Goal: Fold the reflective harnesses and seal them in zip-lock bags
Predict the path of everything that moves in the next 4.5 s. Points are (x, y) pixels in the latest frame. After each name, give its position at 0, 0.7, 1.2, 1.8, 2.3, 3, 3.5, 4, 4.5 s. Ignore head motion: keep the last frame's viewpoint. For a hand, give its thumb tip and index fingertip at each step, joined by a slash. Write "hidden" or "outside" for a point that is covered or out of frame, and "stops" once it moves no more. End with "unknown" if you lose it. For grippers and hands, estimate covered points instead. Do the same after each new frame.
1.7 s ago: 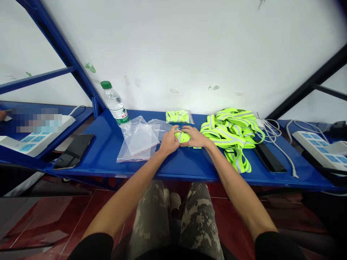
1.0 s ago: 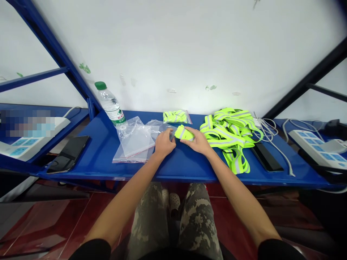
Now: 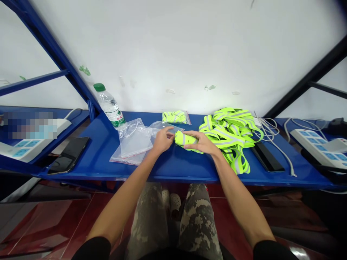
folded neon yellow reflective harness: (187, 141) (183, 144) (183, 141) (184, 139) (184, 141) (186, 139) (177, 131) (169, 133) (170, 132)
left hand: (173, 138)/(175, 128) (172, 136)/(171, 125) (173, 136)/(178, 128) (178, 137)/(182, 132) (178, 135)/(180, 130) (180, 133)/(182, 129) (182, 134)/(185, 129) (188, 135)/(191, 131) (186, 131)/(186, 123)
right hand: (183, 147)/(181, 133) (180, 150)/(177, 137) (179, 148)/(179, 133) (179, 141)/(180, 132) (182, 146)/(179, 133) (185, 147)/(181, 133) (183, 139)/(188, 135) (185, 139)/(181, 140) (188, 131)/(188, 138)

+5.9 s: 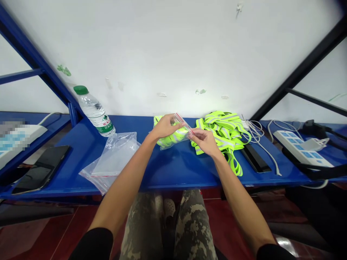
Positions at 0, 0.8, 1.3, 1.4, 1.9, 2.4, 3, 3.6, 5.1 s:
left hand: (186, 123)/(184, 123) (187, 129)/(184, 118) (189, 136)/(186, 115) (188, 134)/(186, 115) (190, 131)/(184, 114) (189, 130)/(185, 113) (190, 129)/(185, 113) (189, 124)/(181, 113) (184, 129)/(179, 116)
right hand: (189, 136)/(188, 134) (191, 134)/(196, 131) (191, 134)/(195, 131) (191, 134)/(195, 131) (190, 135)/(194, 132) (190, 134)/(193, 130) (190, 134)/(192, 131) (189, 135)/(193, 132) (190, 136)/(189, 133)

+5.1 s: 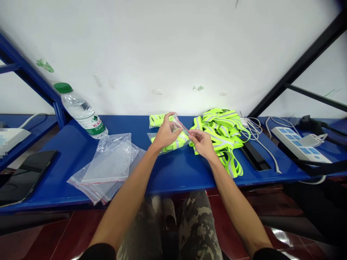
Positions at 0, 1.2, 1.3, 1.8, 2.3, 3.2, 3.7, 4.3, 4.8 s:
left hand: (182, 129)/(176, 115) (179, 128)/(173, 113) (180, 129)/(174, 114) (182, 130)/(177, 115) (183, 132)/(179, 116) (185, 132)/(180, 117) (182, 128)/(175, 115) (183, 127)/(180, 113) (182, 129)/(177, 135)
right hand: (188, 136)/(187, 133) (189, 136)/(191, 132) (188, 136)/(191, 131) (188, 136)/(190, 131) (187, 136)/(189, 132) (185, 136)/(187, 140) (186, 136)/(186, 138) (186, 135)/(186, 138) (183, 135)/(184, 140)

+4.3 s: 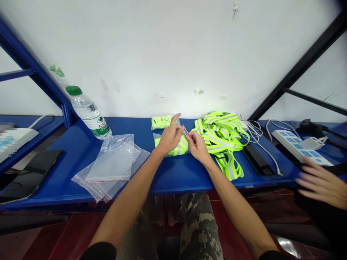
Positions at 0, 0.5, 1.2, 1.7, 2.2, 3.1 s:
folded neon yellow reflective harness: (173, 146) (173, 146) (180, 141) (179, 143) (178, 133) (176, 118)
clear zip-lock bag: (173, 144) (173, 144) (181, 139) (180, 142) (179, 132) (176, 119)
stack of clear zip-lock bags: (110, 166) (110, 166) (110, 166) (110, 166) (110, 166) (148, 151)
left hand: (184, 128)/(181, 114) (183, 130)/(178, 136) (171, 123)/(172, 129) (171, 125)/(174, 135) (163, 125)/(158, 122) (181, 142)/(178, 137)
right hand: (187, 136)/(187, 139) (184, 136)/(185, 141) (192, 131)/(191, 136) (183, 134)/(185, 139) (183, 121)/(190, 127) (178, 125)/(175, 121)

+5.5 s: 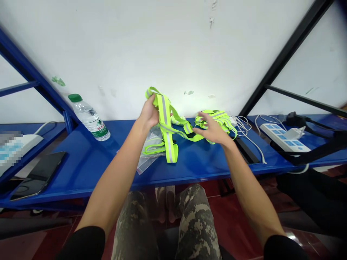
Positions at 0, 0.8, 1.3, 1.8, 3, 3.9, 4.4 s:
neon yellow reflective harness with black buckle: (167, 129) (181, 132) (196, 121) (177, 131) (179, 119) (153, 120) (173, 130)
left hand: (157, 91)/(163, 97) (185, 125)/(183, 123) (178, 148)/(181, 141) (169, 104)/(170, 107) (154, 110)/(145, 107) (135, 79)/(142, 84) (146, 85)/(146, 88)
right hand: (195, 129)/(198, 117) (203, 94)/(210, 106) (217, 87)/(216, 93) (182, 125)/(182, 122) (195, 109)/(202, 107) (203, 128)/(206, 130) (200, 110)/(205, 110)

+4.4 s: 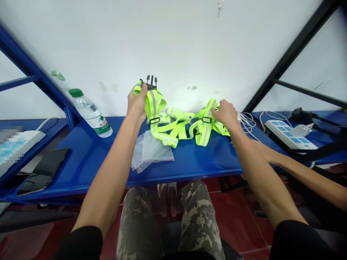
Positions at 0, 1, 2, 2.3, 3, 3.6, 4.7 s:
neon yellow reflective harness with black buckle: (176, 126) (174, 128) (185, 131) (195, 116) (181, 131) (181, 134) (179, 127)
left hand: (150, 78)/(149, 82) (160, 96)/(154, 99) (165, 85)/(163, 92) (159, 82)/(158, 85) (179, 118)/(176, 121) (181, 121)/(180, 116) (174, 114)/(175, 104)
right hand: (205, 105)/(209, 105) (205, 128)/(203, 124) (216, 73)/(217, 79) (248, 37)/(244, 45) (187, 121)/(185, 121) (185, 125)/(185, 127) (182, 125)/(189, 106)

